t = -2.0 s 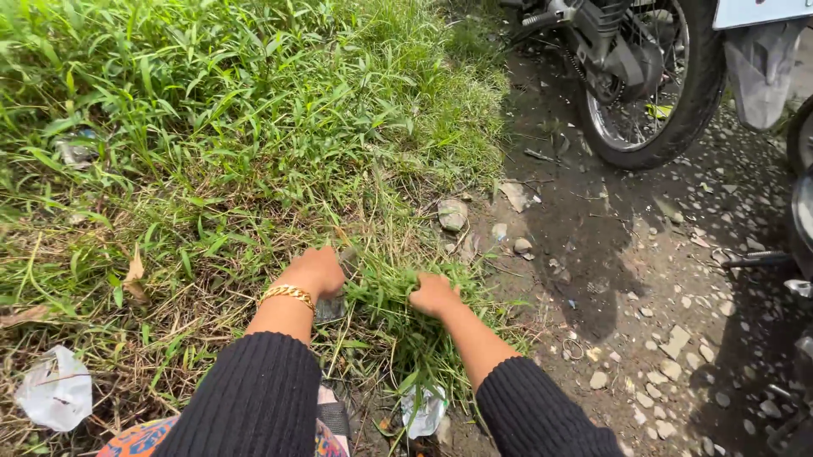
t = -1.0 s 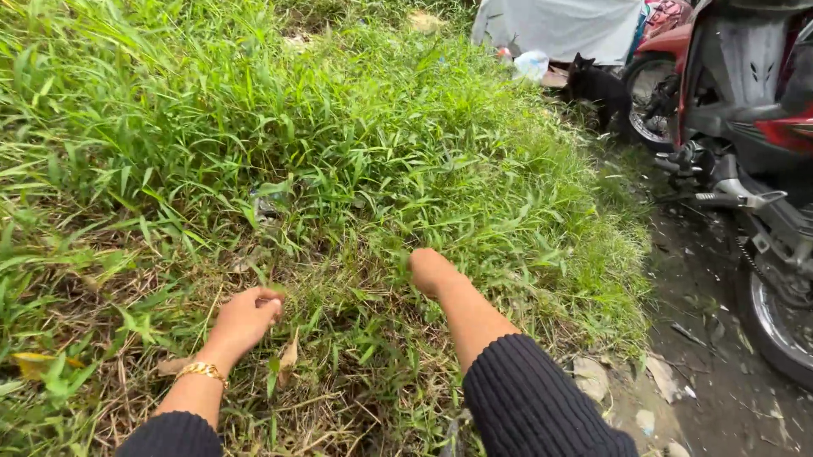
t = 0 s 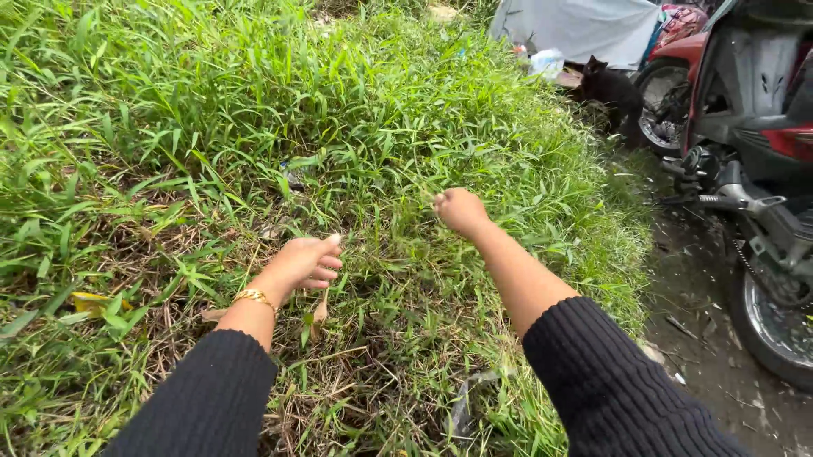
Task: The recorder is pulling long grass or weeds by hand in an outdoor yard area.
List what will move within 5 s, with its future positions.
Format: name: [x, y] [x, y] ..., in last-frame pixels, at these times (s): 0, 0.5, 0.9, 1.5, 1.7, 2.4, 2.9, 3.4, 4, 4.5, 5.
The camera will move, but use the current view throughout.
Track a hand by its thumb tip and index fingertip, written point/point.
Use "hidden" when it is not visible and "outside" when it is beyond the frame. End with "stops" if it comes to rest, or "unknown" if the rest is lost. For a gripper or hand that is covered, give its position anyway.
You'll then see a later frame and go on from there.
bunch of long grass: [426, 197] [289, 244] [311, 255] [325, 244] [317, 228] [366, 253] [370, 219] [282, 235] [308, 258] [308, 245] [363, 239]
left hand: [335, 237]/[339, 253] [297, 244]/[314, 252] [314, 244]/[321, 258] [330, 240]/[350, 252] [326, 227]/[347, 236] [363, 253]/[366, 251] [351, 230]/[348, 236] [284, 219]/[314, 221] [307, 252]/[319, 260] [305, 237]/[318, 247] [376, 230]/[389, 251]
right hand: [438, 200]/[440, 207] [381, 249]/[385, 256] [459, 263]/[462, 239] [407, 262]/[396, 259] [368, 263]/[364, 259] [380, 251]/[388, 260] [378, 223]/[381, 222] [376, 155]/[368, 144] [437, 266]/[436, 253] [436, 287]/[441, 304] [378, 219]/[361, 220]

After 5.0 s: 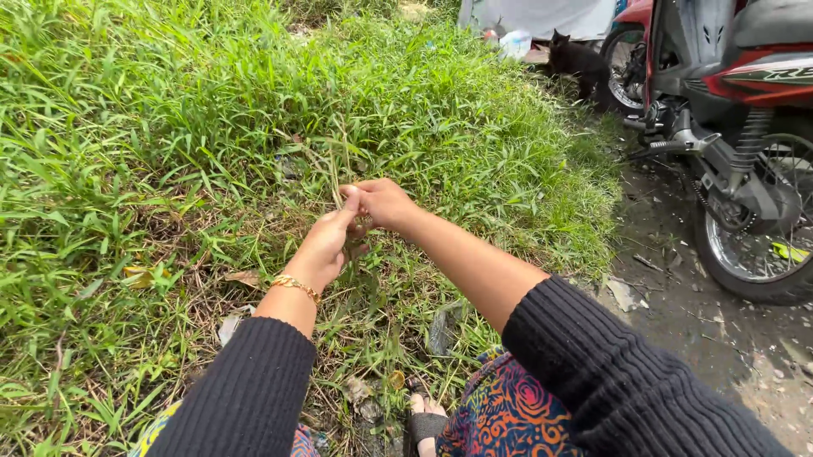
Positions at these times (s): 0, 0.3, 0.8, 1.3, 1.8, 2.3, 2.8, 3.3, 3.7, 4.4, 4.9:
bunch of long grass: [343, 203] [337, 184] [546, 304] hidden hidden hidden hidden hidden hidden hidden hidden
bunch of long grass and weeds: hidden hidden hidden hidden hidden hidden [472, 226] [448, 211] [328, 205] [251, 230] [260, 241]
left hand: [351, 192]/[366, 211] [345, 168]/[381, 179] [487, 294]/[453, 273] [385, 159]/[372, 172] [340, 200]/[310, 193] [411, 237]/[407, 239] [414, 248]/[409, 252] [400, 239]/[394, 244] [328, 168]/[343, 184] [249, 220]/[270, 230] [257, 225]/[278, 235]
right hand: [354, 186]/[341, 190] [353, 187]/[344, 197] [515, 270]/[515, 270] [441, 161]/[460, 141] [402, 152]/[410, 155] [508, 226]/[504, 203] [485, 242]/[481, 240] [459, 211]/[451, 212] [322, 195]/[326, 199] [380, 182]/[377, 176] [378, 202]/[377, 194]

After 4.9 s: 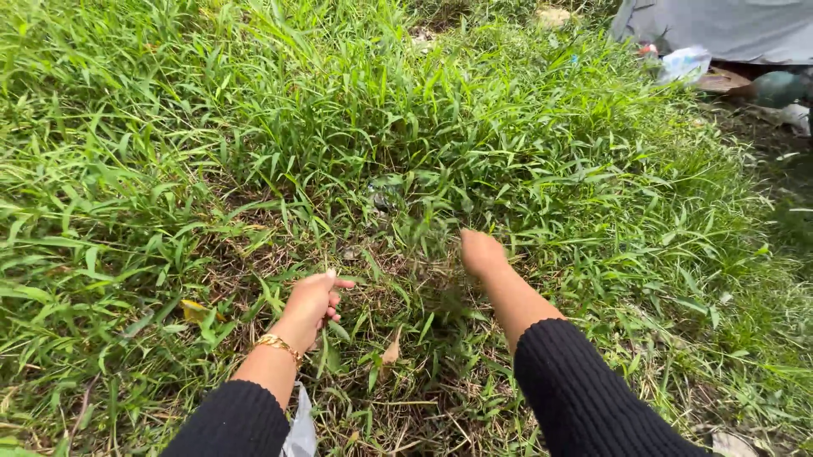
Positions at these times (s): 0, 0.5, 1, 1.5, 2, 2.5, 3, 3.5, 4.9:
bunch of long grass and weeds: [330, 289] [357, 268] [301, 264] [285, 273] [291, 280] [328, 302] [341, 319] [348, 340] [376, 225]
left hand: [330, 271]/[351, 285] [353, 276]/[367, 281] [308, 273]/[306, 277] [287, 277]/[306, 276] [301, 284]/[300, 291] [326, 292]/[328, 318] [342, 334]/[356, 336] [357, 361]/[356, 358] [362, 231]/[364, 262]
right hand: [469, 253]/[470, 243] [388, 276]/[395, 272] [368, 327]/[376, 321] [367, 229]/[351, 237] [306, 257]/[327, 242] [466, 281]/[467, 279] [378, 346]/[382, 340] [357, 378]/[365, 369] [383, 260]/[416, 174]

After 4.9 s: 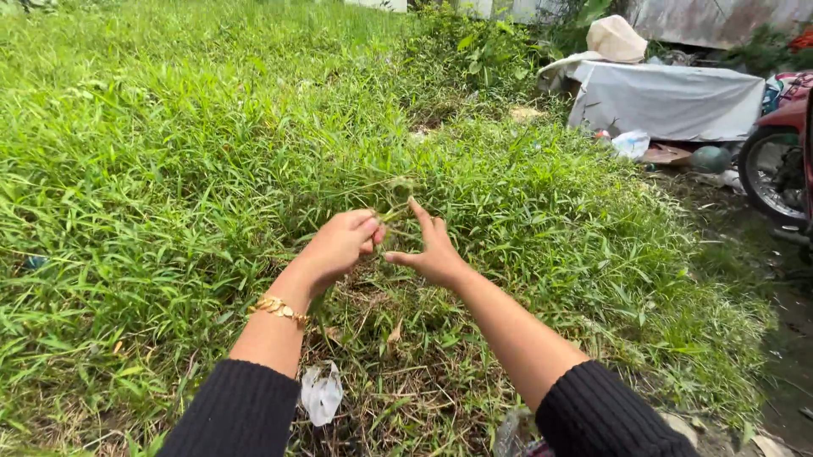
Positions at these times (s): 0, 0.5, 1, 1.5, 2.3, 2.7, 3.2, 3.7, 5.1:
bunch of long grass and weeds: [384, 218] [363, 203] [634, 261] [618, 441] hidden hidden hidden hidden hidden
bunch of leafy grass stems: hidden hidden hidden hidden hidden hidden hidden [409, 283] [349, 292]
left hand: [376, 225]/[378, 244] [318, 227]/[328, 243] [552, 250]/[558, 266] [579, 389]/[563, 372] [331, 293]/[328, 294] [349, 280]/[350, 280] [350, 290]/[354, 288] [356, 293]/[360, 292] [343, 274]/[360, 285]
right hand: [390, 257]/[408, 203] [413, 196]/[408, 196] [677, 273]/[671, 261] [685, 454]/[681, 420] [451, 282]/[453, 283] [431, 272]/[422, 257] [449, 285]/[448, 271] [432, 296]/[434, 298] [466, 279]/[465, 274]

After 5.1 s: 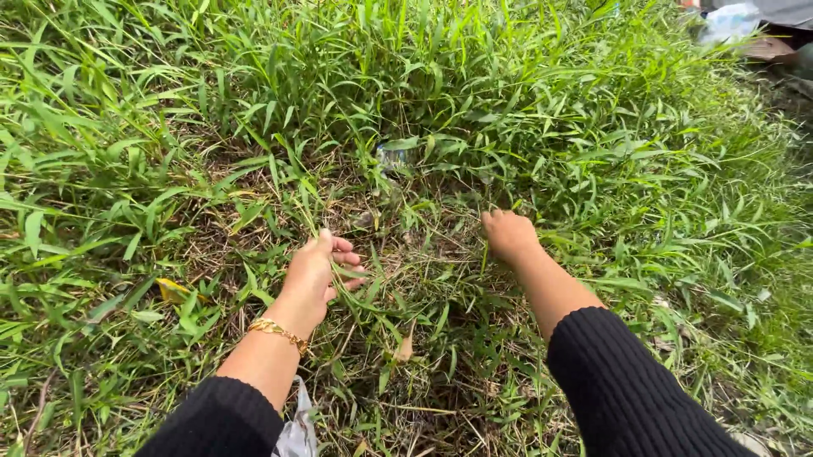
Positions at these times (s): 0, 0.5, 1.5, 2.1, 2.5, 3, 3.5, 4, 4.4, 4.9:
bunch of leafy grass stems: [330, 260] [369, 292] [420, 316] [456, 362] [457, 390] [436, 362] [357, 366] [368, 361] [426, 347] [547, 293]
left hand: [323, 231]/[348, 250] [363, 249]/[392, 266] [428, 280]/[439, 300] [472, 329]/[487, 345] [465, 355]/[484, 377] [439, 355]/[451, 349] [349, 352]/[360, 366] [379, 398]/[389, 398] [436, 389]/[444, 405] [560, 345]/[555, 360]
right hand: [492, 230]/[490, 221] [490, 219]/[489, 218] [492, 283]/[508, 260] [580, 317]/[582, 312] [494, 344]/[497, 355] [467, 423]/[461, 397] outside/[375, 415] [380, 298]/[372, 314] [421, 304]/[421, 309] [579, 231]/[556, 238]

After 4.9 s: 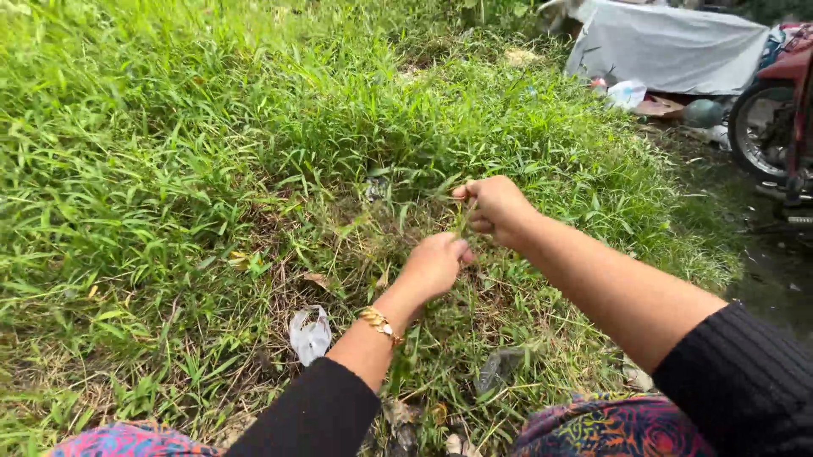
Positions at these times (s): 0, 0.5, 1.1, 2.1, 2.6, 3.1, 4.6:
bunch of leafy grass stems: [460, 231] [391, 225] [348, 252] [581, 439] hidden hidden hidden
left hand: [460, 244]/[463, 259] [376, 225]/[372, 250] [351, 265]/[341, 218] [542, 381]/[562, 356] [427, 176]/[402, 143] [189, 209]/[169, 195] [262, 251]/[257, 254]
right hand: [467, 190]/[457, 197] [454, 202]/[445, 205] [378, 272]/[364, 244] outside [487, 176]/[494, 162] [320, 218]/[313, 203] [353, 228]/[345, 219]

